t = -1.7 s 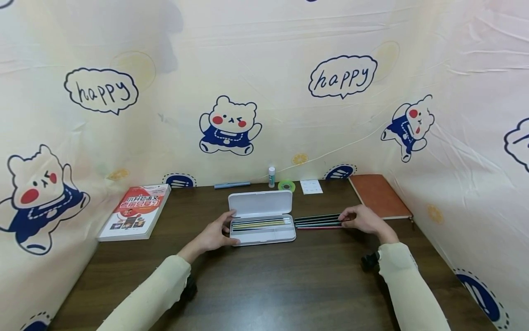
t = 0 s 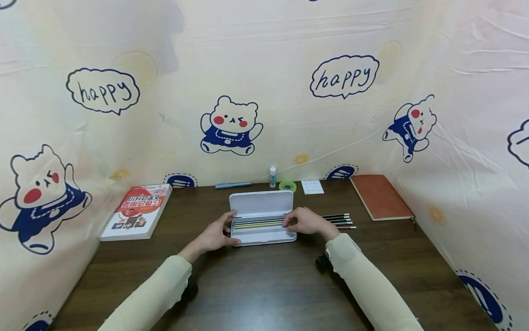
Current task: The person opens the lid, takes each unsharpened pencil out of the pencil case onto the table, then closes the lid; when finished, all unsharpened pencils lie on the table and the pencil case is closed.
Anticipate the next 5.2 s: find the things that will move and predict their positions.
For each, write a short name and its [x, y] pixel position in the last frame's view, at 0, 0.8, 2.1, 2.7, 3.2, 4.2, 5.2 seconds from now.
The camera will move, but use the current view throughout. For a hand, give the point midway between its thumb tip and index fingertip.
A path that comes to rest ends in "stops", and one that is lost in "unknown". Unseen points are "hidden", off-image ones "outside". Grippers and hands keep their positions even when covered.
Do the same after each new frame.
dark purple pencil: [262, 227] [261, 227] [278, 223] [311, 223] [324, 230] [333, 233] [333, 233]
right hand: [277, 229] [276, 229] [295, 222] [326, 221] [339, 227] [336, 225] [291, 216]

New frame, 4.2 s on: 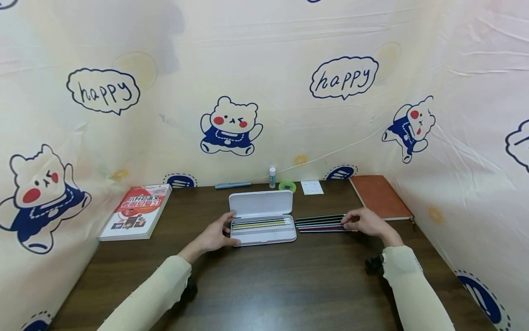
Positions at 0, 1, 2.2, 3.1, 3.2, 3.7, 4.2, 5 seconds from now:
yellow pencil: [261, 224] [261, 224] [261, 225] [261, 226] [263, 225] [278, 224] [305, 225] [326, 233]
right hand: [335, 225] [291, 217] [275, 230] [277, 226] [279, 225] [294, 222] [319, 225] [341, 232]

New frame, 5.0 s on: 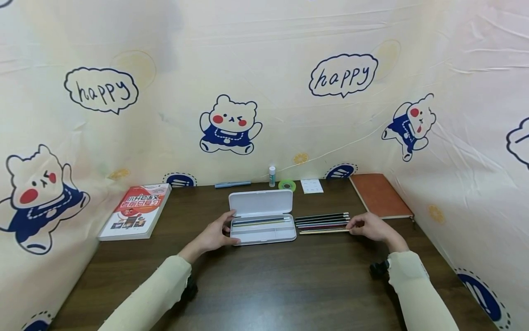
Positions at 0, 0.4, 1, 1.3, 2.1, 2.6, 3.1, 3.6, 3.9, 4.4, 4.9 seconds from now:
yellow pencil: [326, 232] [327, 230] [338, 231] stops
dark blue pencil: [261, 221] [261, 221] [261, 221] [261, 221] [261, 221] [261, 226] [261, 227] [261, 228] [261, 227] [275, 223] [300, 220]
right hand: [341, 231] [338, 230] [324, 220] [309, 218] [282, 219] [277, 225] [275, 227] [275, 227] [276, 226] [290, 220] [315, 220]

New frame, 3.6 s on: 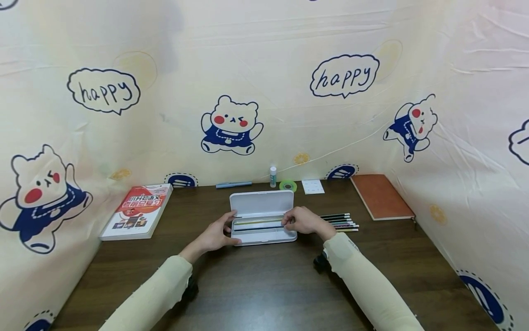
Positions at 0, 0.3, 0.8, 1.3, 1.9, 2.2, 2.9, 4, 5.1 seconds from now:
dark blue pencil: [262, 228] [262, 228] [276, 223] [301, 221] [326, 226] [329, 235] stops
right hand: [276, 228] [277, 226] [291, 221] [316, 221] [342, 228] [344, 234] [341, 230] [293, 221] [275, 229]

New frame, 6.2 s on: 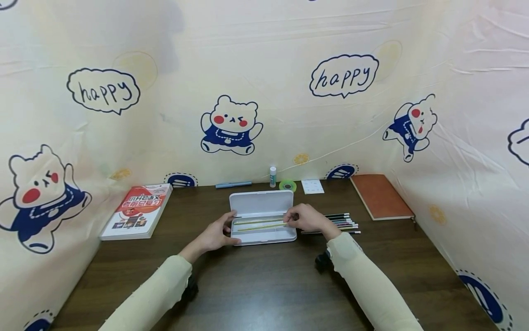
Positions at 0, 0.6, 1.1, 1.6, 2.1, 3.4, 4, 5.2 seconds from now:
yellow-green pencil: [264, 226] [286, 223] [314, 225] [327, 236] stops
right hand: [279, 224] [301, 222] [328, 225] [341, 234] [341, 235] [301, 219] [278, 221] [275, 228]

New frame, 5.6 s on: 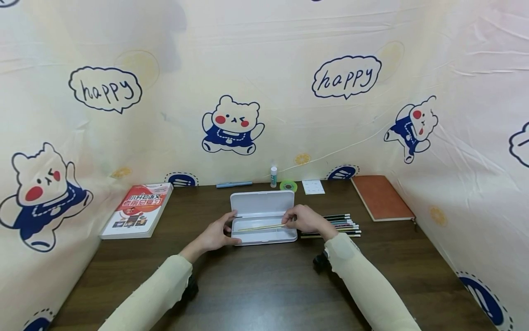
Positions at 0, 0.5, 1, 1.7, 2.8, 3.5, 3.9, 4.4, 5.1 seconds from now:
pale yellow pencil: [264, 227] [278, 226] [300, 227] [329, 239] stops
right hand: [276, 226] [290, 224] [313, 226] [341, 237] [332, 225] [296, 207] [287, 203] [285, 203] [287, 207]

